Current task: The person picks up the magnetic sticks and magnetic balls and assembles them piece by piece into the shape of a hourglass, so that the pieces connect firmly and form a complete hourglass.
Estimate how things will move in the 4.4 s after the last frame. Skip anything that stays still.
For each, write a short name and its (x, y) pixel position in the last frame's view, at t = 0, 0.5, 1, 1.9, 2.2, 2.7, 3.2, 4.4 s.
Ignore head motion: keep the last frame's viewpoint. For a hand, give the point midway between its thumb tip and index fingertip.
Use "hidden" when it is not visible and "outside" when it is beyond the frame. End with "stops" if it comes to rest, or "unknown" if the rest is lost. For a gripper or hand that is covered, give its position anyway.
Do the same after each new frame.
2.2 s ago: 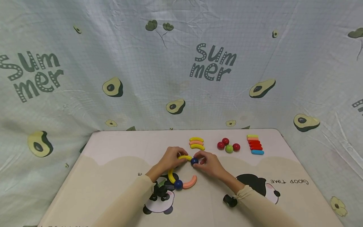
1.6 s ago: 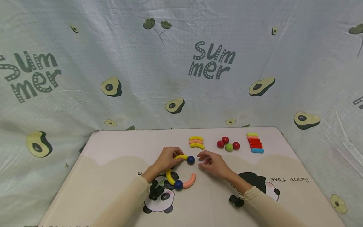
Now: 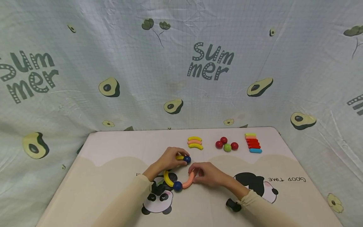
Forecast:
ring of curved magnetic sticks and dark blue balls: (178, 173) (178, 173) (179, 172) (183, 173) (184, 173) (185, 173) (187, 172) (188, 171)
right hand: (188, 177) (188, 174) (191, 167) (191, 163) (191, 162) (190, 162) (191, 161) (194, 169)

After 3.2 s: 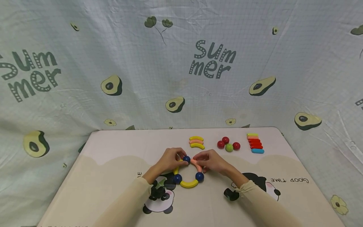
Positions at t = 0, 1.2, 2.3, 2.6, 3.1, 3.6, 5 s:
ring of curved magnetic sticks and dark blue balls: (188, 172) (190, 171) (195, 166) (196, 167) (195, 166) (196, 166) (198, 164)
right hand: (192, 161) (195, 169) (202, 159) (211, 157) (241, 152) (254, 151) (252, 151)

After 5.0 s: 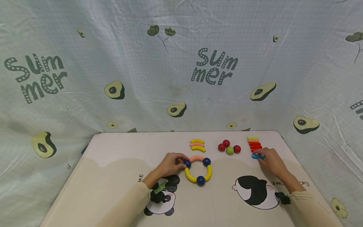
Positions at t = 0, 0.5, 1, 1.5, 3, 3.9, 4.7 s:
short light blue magnetic stick: (258, 156) (253, 158) (238, 157) (219, 155) (209, 155) stops
right hand: (253, 158) (248, 159) (234, 157) (216, 155) (206, 155) (224, 153) (253, 149)

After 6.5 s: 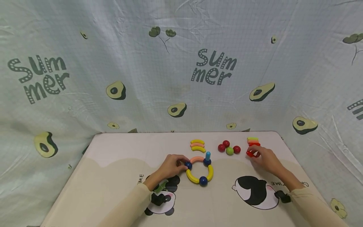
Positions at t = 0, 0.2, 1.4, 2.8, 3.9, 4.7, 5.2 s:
short red magnetic stick: (250, 154) (246, 155) (208, 169) (207, 172) (209, 173) (216, 172) (217, 172)
left hand: (187, 165) (187, 165) (188, 163) (189, 163) (189, 164) (189, 175) (196, 159)
right hand: (247, 155) (242, 156) (207, 168) (205, 172) (207, 175) (212, 177) (213, 178)

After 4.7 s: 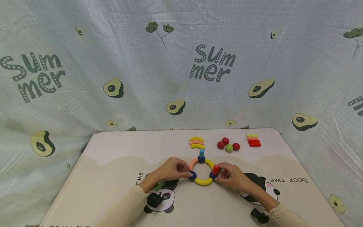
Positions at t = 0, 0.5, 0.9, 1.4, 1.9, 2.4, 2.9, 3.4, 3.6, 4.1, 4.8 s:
short light blue magnetic stick: (202, 153) (202, 154) (197, 155) (194, 162) (194, 161) (192, 164) stops
short red magnetic stick: (216, 170) (216, 170) (216, 167) (215, 161) (215, 161) (212, 159) stops
left hand: (188, 173) (195, 157) (192, 161) (190, 166) (192, 165) (190, 168) stops
right hand: (212, 175) (212, 175) (213, 172) (214, 167) (213, 166) (211, 163) (217, 161) (239, 152) (244, 149) (251, 144) (250, 146)

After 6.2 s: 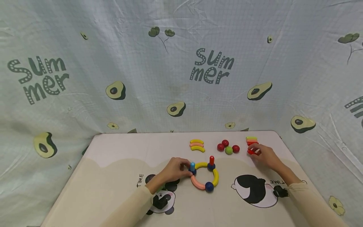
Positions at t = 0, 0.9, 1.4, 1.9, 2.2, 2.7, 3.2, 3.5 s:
short red magnetic stick: (251, 152) (226, 168) (214, 179) (211, 181) stops
right hand: (247, 154) (223, 168) (211, 177) (209, 179) (208, 180) (208, 180) (214, 175) (226, 159)

